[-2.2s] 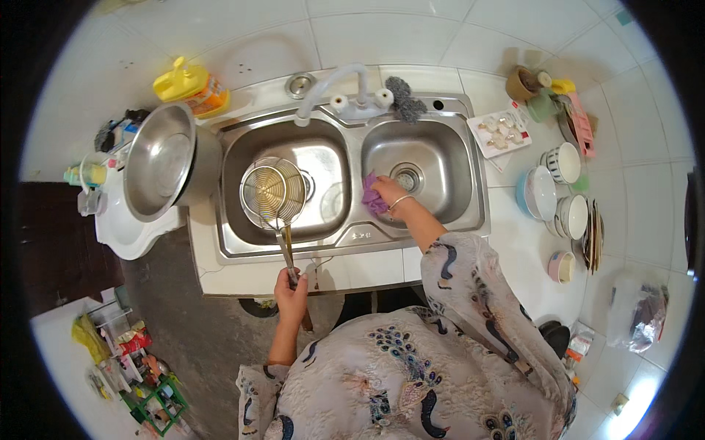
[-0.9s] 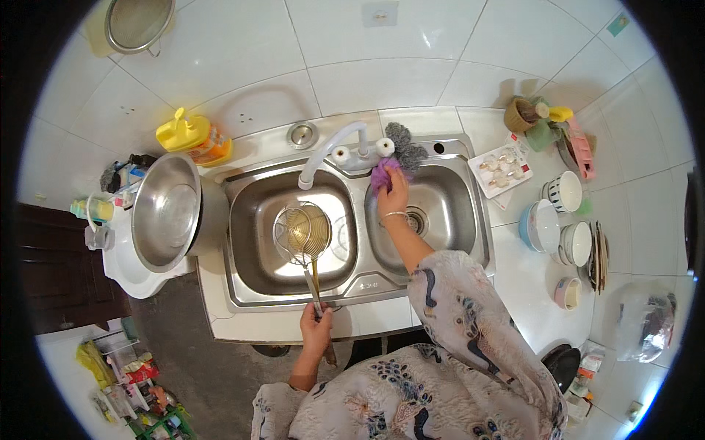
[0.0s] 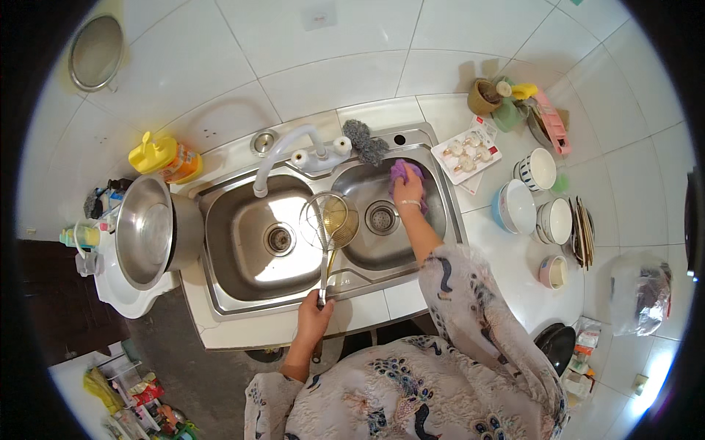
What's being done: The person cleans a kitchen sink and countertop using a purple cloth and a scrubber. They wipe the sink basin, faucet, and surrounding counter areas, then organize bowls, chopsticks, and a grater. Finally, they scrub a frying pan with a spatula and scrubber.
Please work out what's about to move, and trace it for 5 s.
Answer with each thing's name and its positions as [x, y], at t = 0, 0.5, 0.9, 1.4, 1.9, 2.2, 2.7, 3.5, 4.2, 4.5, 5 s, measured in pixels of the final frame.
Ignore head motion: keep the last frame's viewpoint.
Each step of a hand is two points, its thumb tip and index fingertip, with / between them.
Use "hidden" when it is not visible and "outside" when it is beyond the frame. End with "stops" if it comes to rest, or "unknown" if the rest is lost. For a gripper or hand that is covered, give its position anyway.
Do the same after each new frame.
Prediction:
purple cloth: [403, 174] [369, 174] [404, 161] [416, 164] [432, 212] [432, 241] [446, 244] [426, 225] [447, 235] [393, 268] [356, 281]
pair of metal skimmers: [329, 224] [316, 229] [335, 224] [346, 231] [353, 240] [345, 243] [345, 245] [277, 241] [293, 240] [280, 241] [291, 240]
left hand: [331, 302]/[326, 300] [335, 305]/[331, 302] [342, 302]/[337, 301] [348, 309]/[343, 306] [348, 318]/[343, 314] [341, 320]/[337, 315] [339, 319]/[335, 314] [301, 314]/[299, 310] [311, 315]/[307, 309] [303, 317]/[299, 312] [301, 314]/[297, 309]
right hand: [397, 178]/[399, 167] [370, 184]/[362, 175] [410, 165]/[417, 150] [419, 172]/[427, 156] [428, 225]/[441, 202] [446, 231]/[451, 216] [454, 249]/[453, 237] [432, 232]/[433, 218] [437, 249]/[450, 241] [378, 280]/[383, 268] [364, 303]/[354, 289]

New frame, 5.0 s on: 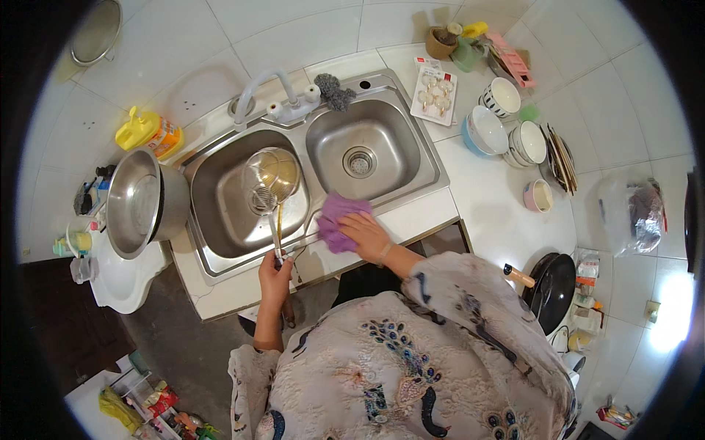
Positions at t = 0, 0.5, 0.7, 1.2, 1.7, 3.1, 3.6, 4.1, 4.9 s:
purple cloth: [340, 220] [424, 187] [423, 185] [413, 155] [376, 78] [356, 79] [373, 53] [292, 86] [277, 101]
pair of metal skimmers: [271, 183] [354, 156] [350, 150] [361, 143] stops
steel wool scrubber: [334, 92] [334, 92] [334, 92] [334, 92] [329, 118] [343, 101] [352, 71] stops
left hand: [290, 259]/[285, 256] [358, 214]/[350, 213] [366, 195]/[356, 196] [348, 146]/[325, 139] [323, 143]/[316, 142] [338, 118]/[332, 121] [345, 90]/[328, 85] [207, 105]/[203, 97] [262, 114]/[266, 101]
right hand: [352, 242]/[339, 228] [436, 194]/[434, 178] [434, 184]/[433, 172] [425, 153]/[420, 140] [376, 94]/[377, 71] [371, 82]/[361, 74] [376, 52]/[374, 38] [310, 85]/[298, 79] [292, 98]/[279, 97]

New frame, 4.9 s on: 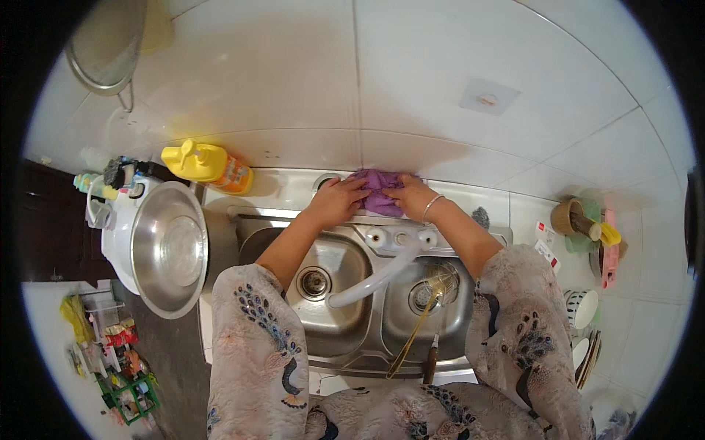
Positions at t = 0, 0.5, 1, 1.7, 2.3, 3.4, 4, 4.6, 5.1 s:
purple cloth: [379, 190] [340, 196] [377, 196] [353, 284] [481, 342] [478, 354] [478, 354] [478, 354] [489, 344]
pack of four round white hooks: [548, 255] [548, 255] [548, 255] [548, 255] [548, 255] [520, 265] [461, 298] [442, 309] [451, 335]
pack of small yellow hooks: [545, 232] [545, 232] [545, 232] [545, 232] [545, 232] [545, 232] [533, 263] [521, 296] [419, 370]
left hand: [358, 207]/[369, 192] [320, 211]/[326, 197] [354, 205]/[356, 194] [344, 278]/[353, 269] [476, 357]/[481, 331] [485, 266]/[486, 263] [423, 302]/[428, 296] [410, 320]/[417, 315] [418, 333]/[421, 334]
right hand: [399, 204]/[385, 191] [361, 203]/[350, 191] [437, 196]/[433, 184] [424, 315]/[423, 301] [500, 351]/[501, 342] [516, 285]/[519, 279] [521, 279]/[541, 271] [513, 320]/[515, 316] [469, 360]/[480, 347]

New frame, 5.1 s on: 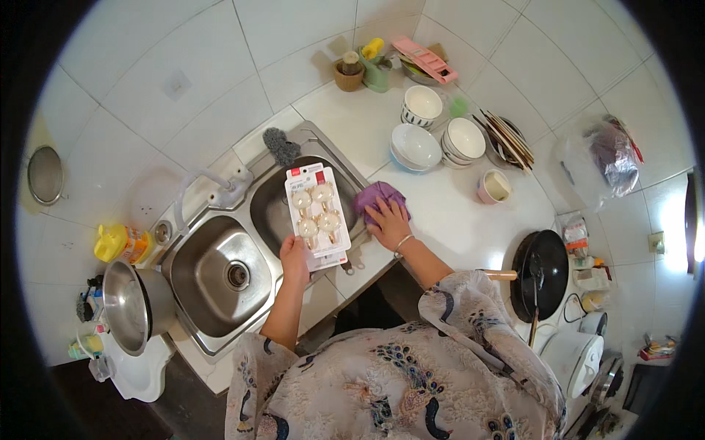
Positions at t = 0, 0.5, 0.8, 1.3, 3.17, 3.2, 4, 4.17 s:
purple cloth: [379, 201] [355, 143] [355, 137] [401, 205] [400, 160] [397, 156] [373, 112] [372, 121]
pack of four round white hooks: [317, 213] [305, 166] [301, 135] [309, 125] stops
pack of small yellow hooks: [325, 260] [313, 209] [311, 169] [293, 159] stops
stack of white and light blue bowls: [415, 147] [415, 147] [415, 147] [415, 147] [357, 156] [357, 155] [335, 162] [328, 146]
left hand: [300, 236]/[305, 235] [287, 192]/[291, 191] [286, 156]/[287, 155] [344, 178]/[337, 166] [344, 181]/[339, 173] [343, 181]/[338, 174] [321, 194]/[313, 186] [318, 178]/[311, 172]
right hand: [371, 225]/[370, 209] [342, 156]/[345, 142] [342, 156]/[344, 141] [408, 220]/[403, 213] [384, 176]/[389, 154] [381, 171]/[386, 150] [355, 121]/[361, 105] [361, 132]/[365, 116]

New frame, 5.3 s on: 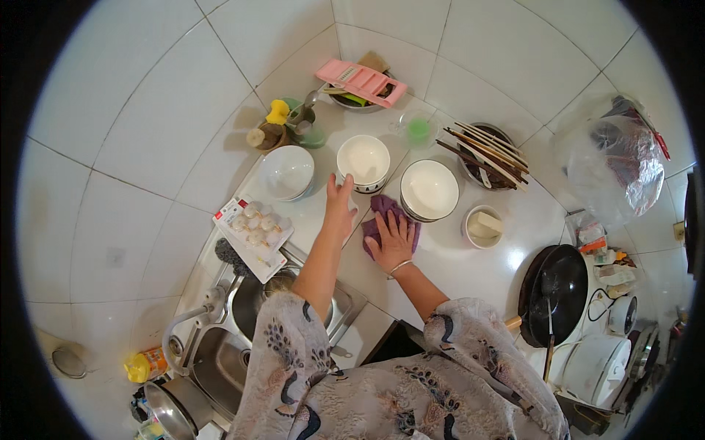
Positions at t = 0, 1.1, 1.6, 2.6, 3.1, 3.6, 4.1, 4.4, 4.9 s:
purple cloth: [390, 223] [397, 226] [369, 187] [356, 141] [361, 160] [410, 273] [410, 279] stops
stack of black-patterned white bowls: [363, 163] [304, 227] stops
stack of dark-rimmed cream bowls: [430, 190] [430, 190] [430, 190] [430, 190] [430, 190] [430, 190] [430, 190] [402, 176] [351, 140]
left hand: [344, 177]/[333, 179] [293, 238]/[289, 230] [327, 267]/[333, 260] [363, 147]/[355, 133] [379, 181]/[370, 162] [416, 305]/[421, 282] [390, 221]/[383, 208] [390, 188]/[374, 179] [363, 202]/[349, 196]
right hand: [370, 239]/[380, 213] [359, 248]/[361, 224] [360, 212]/[357, 191] [419, 283]/[424, 255] [448, 286]/[465, 265] [453, 269]/[464, 250] [453, 219]/[448, 211] [419, 182]/[423, 172] [376, 143]/[377, 140]

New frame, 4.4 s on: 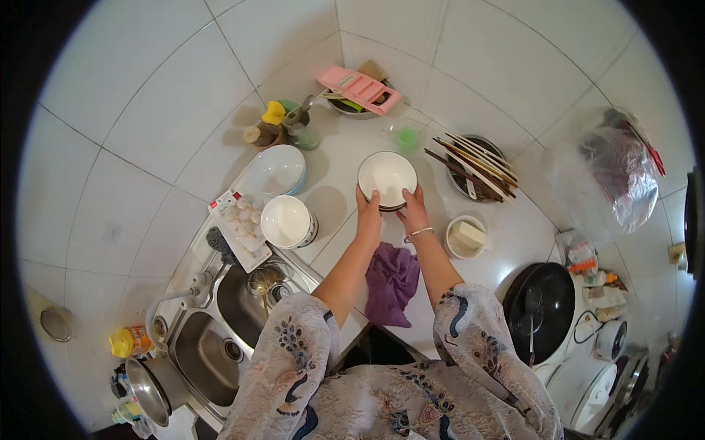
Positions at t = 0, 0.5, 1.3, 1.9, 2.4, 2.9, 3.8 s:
purple cloth: [391, 284] [391, 284] [391, 284] [391, 284] [391, 284] [391, 284] [440, 290]
stack of white and light blue bowls: [275, 172] [275, 172] [275, 172] [278, 170] [292, 167] stops
stack of black-patterned white bowls: [287, 222] [287, 222] [328, 188] [334, 184] stops
stack of dark-rimmed cream bowls: [387, 180] [344, 143] [342, 142] [338, 137] stops
clear cup with green base: [405, 136] [405, 136] [405, 136] [405, 136] [405, 136] [389, 131] [376, 131]
left hand: [375, 192]/[361, 182] [348, 203]/[337, 197] [303, 200]/[314, 197] [277, 191]/[276, 191] [285, 187]/[295, 195] [291, 233]/[301, 238] [419, 246]/[411, 235]
right hand: [404, 188]/[411, 179] [367, 148]/[370, 146] [355, 171]/[345, 174] [371, 135]/[350, 145] [402, 152]/[417, 155] [384, 144]/[403, 145] [423, 296]/[436, 266]

